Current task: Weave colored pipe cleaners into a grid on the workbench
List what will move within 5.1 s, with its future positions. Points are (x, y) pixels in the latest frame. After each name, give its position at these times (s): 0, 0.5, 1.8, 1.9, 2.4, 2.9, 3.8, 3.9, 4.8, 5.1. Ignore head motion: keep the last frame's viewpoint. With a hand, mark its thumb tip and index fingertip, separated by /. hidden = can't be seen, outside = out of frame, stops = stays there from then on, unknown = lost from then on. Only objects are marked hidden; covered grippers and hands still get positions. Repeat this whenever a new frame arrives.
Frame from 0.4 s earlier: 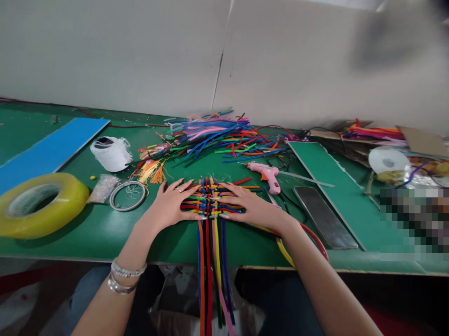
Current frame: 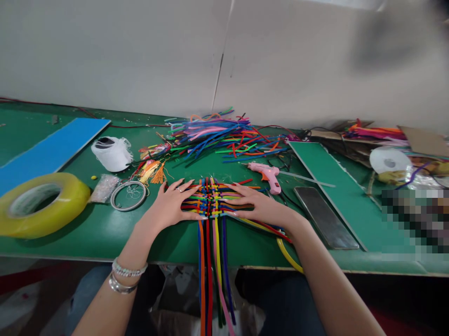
right hand: (233, 216)/(222, 202) (234, 216)/(224, 203) (212, 216)/(210, 204) (205, 221)/(201, 200) (192, 225)/(190, 196) (193, 222)/(192, 198) (193, 223)/(192, 198) (194, 223)/(192, 198) (195, 223)/(190, 199) (203, 221)/(197, 196)

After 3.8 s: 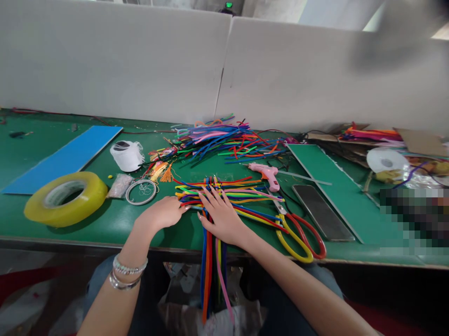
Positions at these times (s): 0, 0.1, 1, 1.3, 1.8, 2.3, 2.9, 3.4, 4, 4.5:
right hand: (200, 216)/(198, 194) (200, 216)/(198, 194) (201, 216)/(197, 195) (208, 213)/(203, 192) (238, 189)/(237, 191) (247, 143)/(244, 141) (228, 154)/(224, 151) (219, 145)/(219, 141) (216, 148)/(215, 146) (215, 143)/(213, 138)

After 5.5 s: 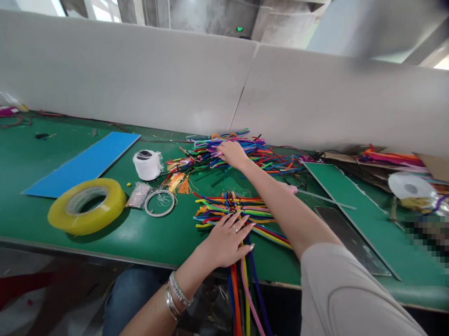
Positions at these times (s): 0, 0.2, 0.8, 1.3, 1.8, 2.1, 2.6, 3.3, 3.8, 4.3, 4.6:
right hand: (219, 154)/(218, 151) (222, 147)/(222, 149) (216, 153)/(210, 148) (246, 227)/(231, 215) (241, 236)/(230, 216) (251, 234)/(237, 218) (258, 234)/(248, 221) (262, 238)/(239, 221) (258, 236)/(238, 226) (259, 232)/(244, 226) (253, 234)/(239, 228)

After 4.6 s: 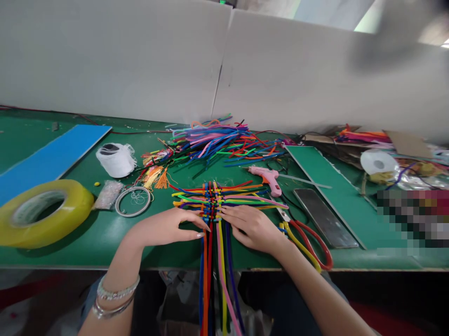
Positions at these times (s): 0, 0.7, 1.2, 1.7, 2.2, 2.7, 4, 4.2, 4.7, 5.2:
left hand: (202, 236)/(210, 230) (202, 230)/(209, 230) (201, 225)/(205, 227) (190, 232)/(204, 206) (210, 228)/(217, 210) (216, 226)/(218, 209) stops
right hand: (232, 223)/(218, 218) (233, 223)/(219, 218) (237, 219)/(226, 215) (238, 230)/(222, 205) (220, 196)/(213, 186) (198, 192)/(197, 184) (201, 184)/(202, 186) (196, 187)/(197, 177) (193, 177)/(195, 179) (230, 153)/(220, 158)

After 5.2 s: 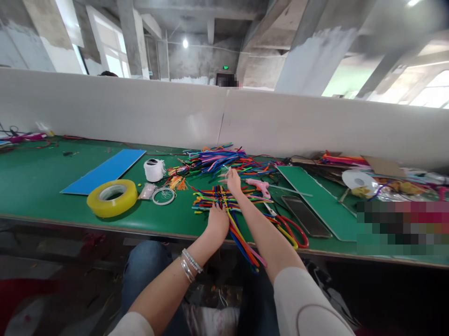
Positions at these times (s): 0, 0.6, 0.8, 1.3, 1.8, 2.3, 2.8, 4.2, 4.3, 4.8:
woven pipe cleaner grid: (220, 199) (222, 205) (224, 210) (227, 205) (240, 196) (247, 198) (236, 202) (229, 195) (223, 190) (210, 178)
left hand: (223, 214)/(223, 204) (215, 230)/(225, 216) (219, 238)/(232, 228) (227, 235)/(244, 230) (234, 231)/(255, 230) (231, 240)/(229, 245) (226, 208)/(225, 202) (224, 205)/(222, 202) (226, 208)/(223, 203) (211, 204)/(210, 196)
right hand: (231, 167)/(225, 171) (229, 163)/(225, 172) (228, 161)/(220, 173) (267, 202)/(263, 224) (265, 211)/(244, 207) (274, 200)/(265, 195) (256, 209)/(245, 202) (243, 201)/(244, 194) (240, 202)/(240, 195) (230, 223)/(221, 220)

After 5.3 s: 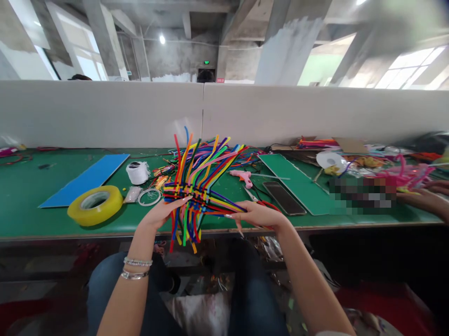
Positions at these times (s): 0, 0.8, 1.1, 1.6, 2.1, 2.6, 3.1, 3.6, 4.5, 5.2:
woven pipe cleaner grid: (188, 194) (169, 180) (166, 179) (171, 180) stops
left hand: (186, 199)/(188, 193) (172, 184)/(170, 177) (168, 183)/(168, 177) (172, 186)/(171, 178) (171, 185)/(170, 177) (172, 185)/(170, 177) (171, 184)/(169, 176) (169, 184)/(167, 175) (168, 183)/(165, 175) (171, 183)/(169, 175)
right hand: (230, 218)/(229, 221) (263, 221)/(264, 213) (264, 216)/(265, 208) (224, 202)/(229, 206) (229, 202)/(232, 205) (231, 204)/(233, 197) (201, 224)/(199, 205) (209, 208)/(203, 202) (210, 205)/(214, 207) (208, 207)/(214, 204)

